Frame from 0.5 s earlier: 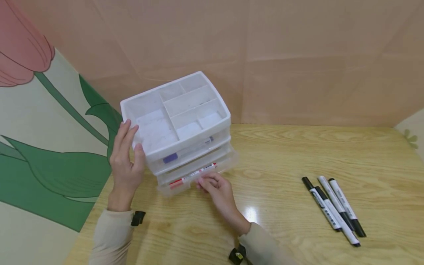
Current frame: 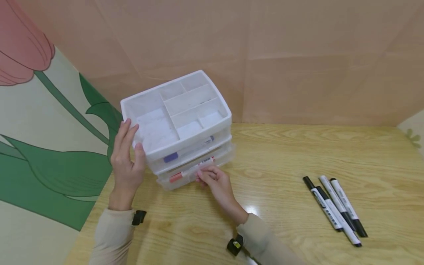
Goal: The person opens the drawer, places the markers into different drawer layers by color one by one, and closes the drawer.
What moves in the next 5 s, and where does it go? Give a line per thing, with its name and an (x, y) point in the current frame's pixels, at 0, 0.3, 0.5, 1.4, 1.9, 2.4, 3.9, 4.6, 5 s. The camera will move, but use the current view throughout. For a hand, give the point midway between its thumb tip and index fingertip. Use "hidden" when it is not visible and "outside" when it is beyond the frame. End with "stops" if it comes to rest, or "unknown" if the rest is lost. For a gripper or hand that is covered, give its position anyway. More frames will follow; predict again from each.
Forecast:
right hand: (207, 173) (206, 170) (205, 168) (204, 165) (205, 170) (207, 175) (211, 174) (213, 183) (216, 189)

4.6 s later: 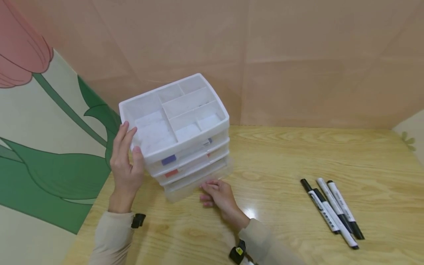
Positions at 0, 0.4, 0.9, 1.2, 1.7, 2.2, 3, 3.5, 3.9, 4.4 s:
clear plastic drawer (bottom tier): (197, 182) (200, 185) (201, 188) stops
right hand: (211, 185) (214, 191) (216, 195) (217, 197) (219, 197) (233, 196) (261, 195) (271, 199) (284, 205) (299, 206)

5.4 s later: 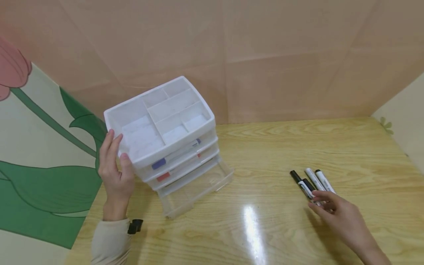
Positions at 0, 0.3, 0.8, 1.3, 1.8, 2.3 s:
right hand: (318, 200) (326, 204) (321, 210) (319, 211) (321, 208) (321, 203)

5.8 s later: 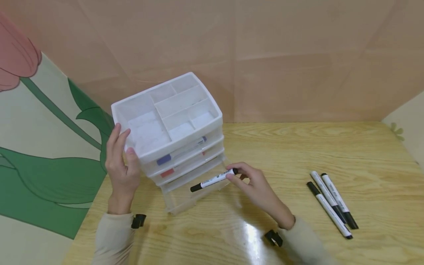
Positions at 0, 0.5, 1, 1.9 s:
black-capped white marker: (214, 180) (206, 182) (199, 188) (199, 189)
right hand: (235, 173) (223, 174) (214, 179) (218, 177)

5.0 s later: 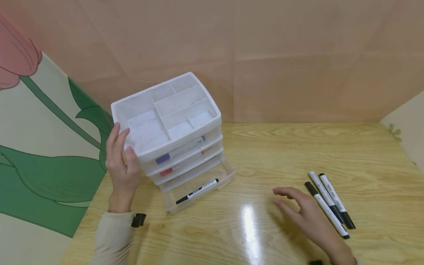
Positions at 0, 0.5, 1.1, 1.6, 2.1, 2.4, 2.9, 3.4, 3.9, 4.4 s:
black-capped white marker: (327, 210) (327, 210) (327, 210) (327, 210) (327, 210) (327, 210) (327, 210) (320, 210) (315, 208) (308, 202)
right hand: (282, 197) (297, 201) (310, 206) (324, 209) (334, 217) (340, 222) (346, 227) (341, 231) (341, 225) (339, 216)

